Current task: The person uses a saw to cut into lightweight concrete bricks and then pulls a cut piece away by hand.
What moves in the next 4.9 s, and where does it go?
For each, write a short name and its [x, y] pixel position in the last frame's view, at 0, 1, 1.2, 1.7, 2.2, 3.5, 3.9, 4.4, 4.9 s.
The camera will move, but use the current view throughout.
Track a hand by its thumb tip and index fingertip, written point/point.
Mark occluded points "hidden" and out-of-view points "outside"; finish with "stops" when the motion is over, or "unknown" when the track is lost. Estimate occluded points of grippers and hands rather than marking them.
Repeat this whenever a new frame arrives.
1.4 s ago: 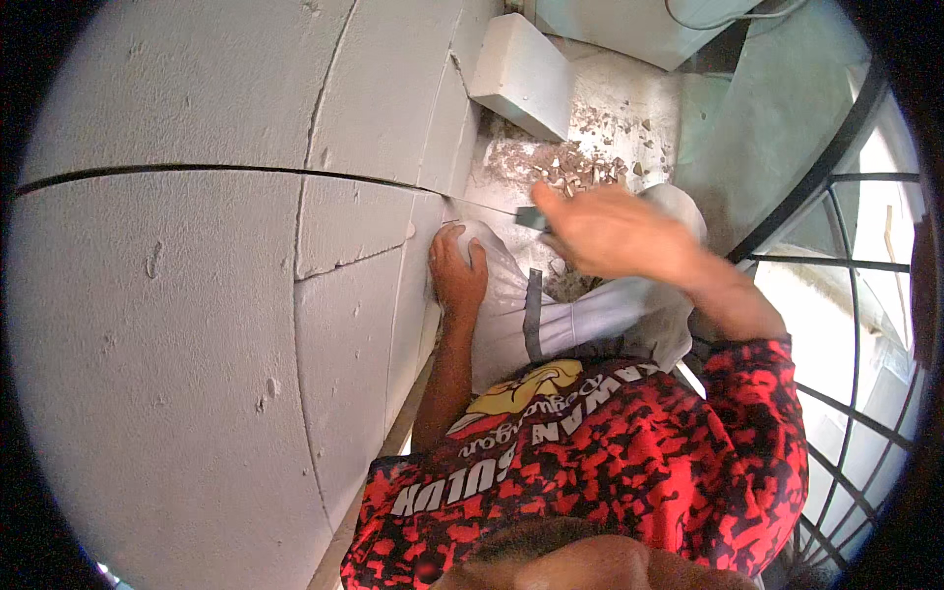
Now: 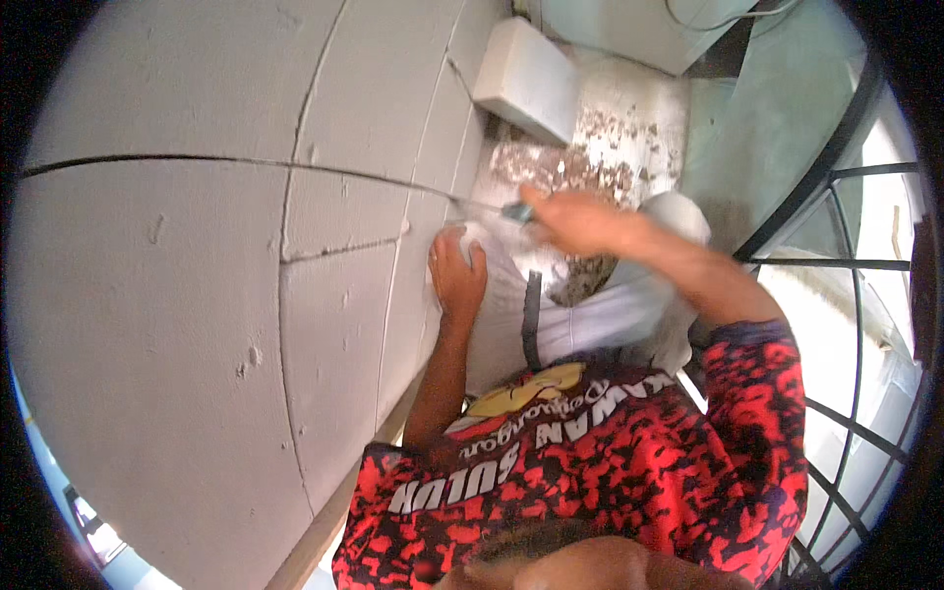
hand saw with teal handle: [510, 211] [525, 208] [546, 211] [541, 198] [532, 203] [514, 173] [547, 158] [475, 290] [421, 474]
left hand: [477, 245]/[464, 229] [485, 243]/[472, 224] [479, 243]/[466, 224] [487, 239]/[475, 220] [481, 244]/[471, 226] [476, 240]/[464, 222] [484, 240]/[472, 223] [490, 228]/[478, 212] [326, 292]/[251, 263]
right hand: [524, 231]/[529, 205] [528, 226]/[534, 211] [549, 236]/[550, 214] [531, 236]/[535, 219] [530, 238]/[534, 219] [553, 230]/[556, 216] [555, 231]/[558, 224] [563, 249]/[553, 229] [601, 165]/[604, 166]

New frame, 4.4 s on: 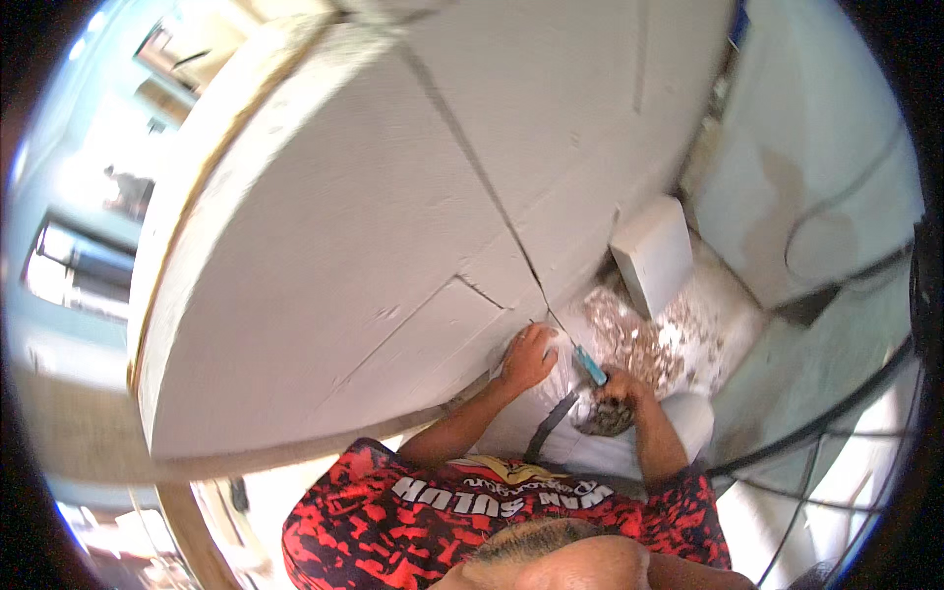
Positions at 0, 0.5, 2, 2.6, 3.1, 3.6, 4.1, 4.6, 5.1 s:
hand saw with teal handle: [584, 360] [490, 442] hidden hidden hidden hidden hidden hidden hidden
gray lightweight concrete brick: [332, 265] [332, 265] [325, 266] [390, 230] [391, 227] [403, 240] [378, 247] [321, 304] [374, 312]
left hand: [554, 349]/[553, 332] [529, 319]/[517, 284] [453, 245]/[451, 225] [383, 282]/[406, 299] [397, 289]/[402, 309] [412, 312]/[410, 340] [416, 305]/[408, 342] [372, 389]/[387, 382] [423, 412]/[397, 398]
right hand: [594, 398]/[596, 378] [660, 346]/[662, 348] [542, 145]/[552, 178] [549, 137]/[559, 164] [548, 157]/[548, 175] [554, 156]/[569, 164] [532, 207]/[529, 146] [483, 241]/[431, 212] [478, 249]/[447, 230]

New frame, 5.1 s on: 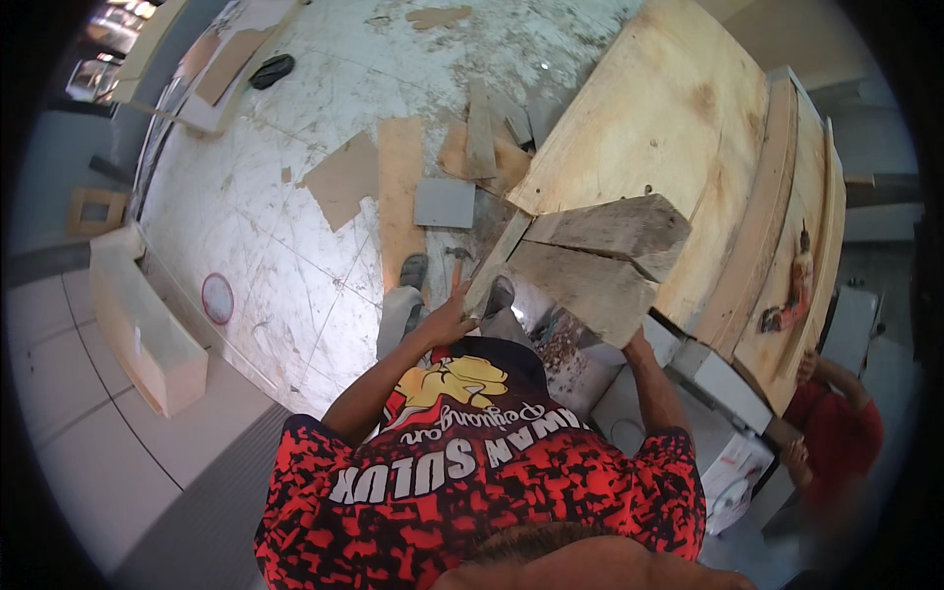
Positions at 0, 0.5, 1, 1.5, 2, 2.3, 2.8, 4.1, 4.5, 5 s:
gray lightweight concrete brick: [568, 332] [552, 337] [508, 328] [402, 258] [428, 195] [436, 194] [444, 197] stops
left hand: [478, 327]/[463, 282] [493, 340]/[488, 288] [418, 287]/[419, 267] [334, 317]/[328, 309] [337, 330]/[332, 320] [334, 330]/[328, 319] [329, 318]/[335, 303] [529, 186]/[544, 188] [532, 189]/[547, 187] unknown
right hand: [596, 317]/[605, 288] [587, 363]/[584, 331] [517, 351]/[514, 323] [414, 299]/[435, 274] [429, 205]/[453, 195] [445, 195]/[469, 188] [368, 303]/[379, 300] [573, 266]/[589, 265] [579, 252]/[590, 254] [581, 254]/[587, 256]

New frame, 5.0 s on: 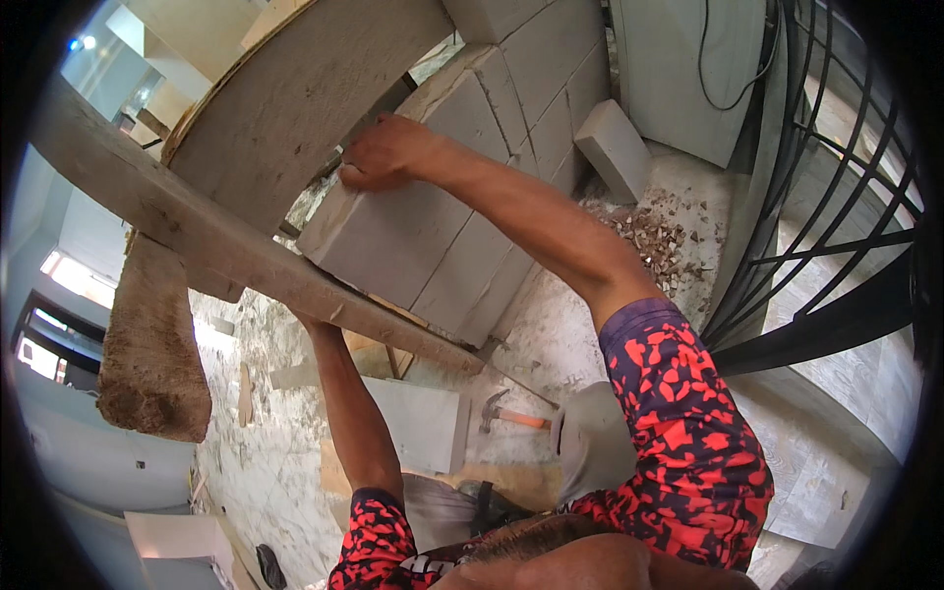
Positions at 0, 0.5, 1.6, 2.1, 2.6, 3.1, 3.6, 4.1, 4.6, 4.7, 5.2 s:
gray concrete brick with mortared end piece: [413, 184] [398, 200] [433, 224] [448, 229] [523, 297] [376, 434] [395, 418] stops
right hand: [347, 173]/[373, 170] [348, 165]/[374, 161] [452, 249]/[402, 184] [526, 163]/[461, 119] [616, 228]/[565, 195] [448, 416]/[425, 368] [402, 391]/[416, 374] [471, 267]/[479, 254] [404, 241]/[428, 236] stops

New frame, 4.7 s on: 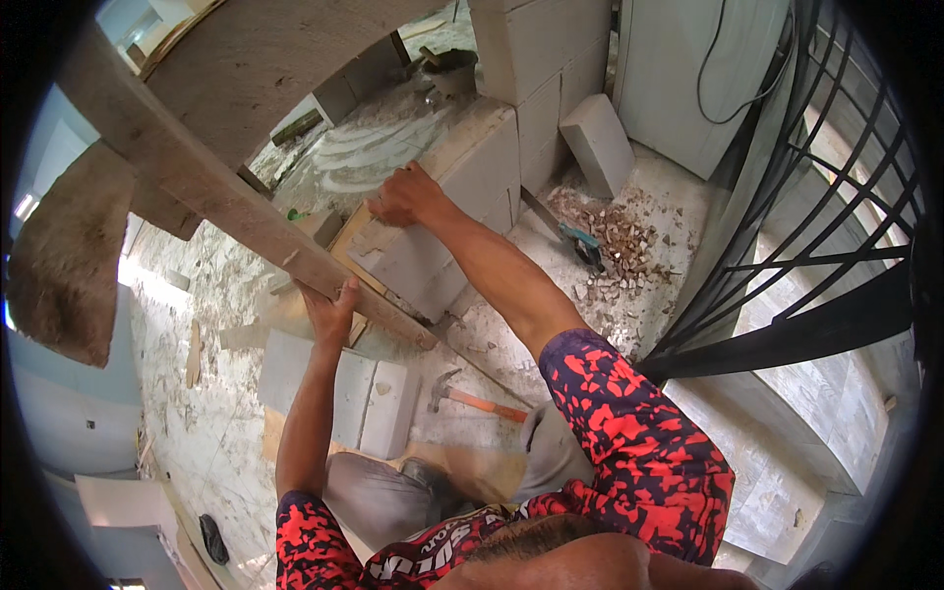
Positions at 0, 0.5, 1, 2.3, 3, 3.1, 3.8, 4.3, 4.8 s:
gray concrete brick with mortar-coated edge: [443, 204] [443, 204] [443, 204] [442, 199] [463, 208] [461, 209] [463, 219] [486, 220] [476, 257]
left hand: [353, 280]/[298, 261] [354, 285]/[305, 264] [353, 291]/[318, 274] [335, 286]/[301, 275] [336, 287]/[305, 280] [342, 295]/[308, 286] [437, 287]/[419, 225] [463, 294]/[456, 231] [465, 323]/[448, 262]
right hand: [370, 203]/[396, 199] [371, 204]/[392, 202] [420, 224]/[421, 190] [376, 204]/[387, 197] [415, 232]/[420, 219] [414, 229]/[420, 217] [495, 221]/[440, 188] [524, 212]/[471, 197] [511, 232]/[456, 227]

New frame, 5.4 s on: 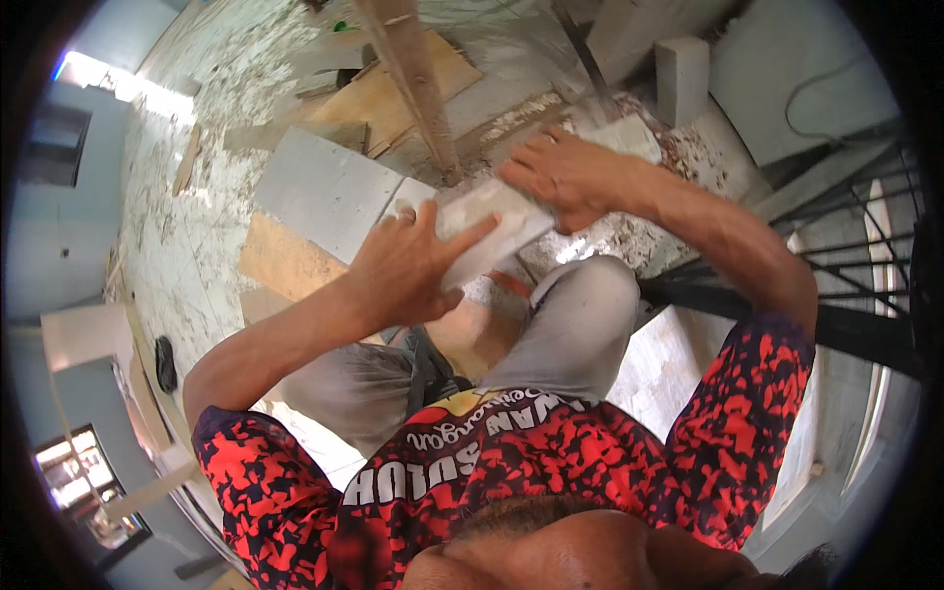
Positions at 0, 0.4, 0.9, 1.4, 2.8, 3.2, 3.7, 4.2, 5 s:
gray concrete brick with mortar-coated edge: [524, 199] [418, 268] [275, 316] [270, 282] [310, 256] [323, 271] [205, 245] [205, 245] hidden
white cigarette: hidden hidden hidden hidden [538, 180] [620, 159] [646, 214] [770, 21] hidden
left hand: [453, 293]/[498, 220] [449, 340]/[479, 296] [321, 361]/[335, 297] [243, 308]/[254, 244] [310, 300]/[319, 222] [343, 305]/[345, 238] [421, 253]/[417, 221] [344, 212]/[343, 191] outside
right hand: [563, 210]/[507, 170] [580, 280]/[524, 224] [462, 331]/[394, 256] [343, 313]/[317, 243] [537, 187]/[542, 183] [612, 160]/[612, 164] [643, 224]/[649, 217] [764, 23]/[762, 28] unknown

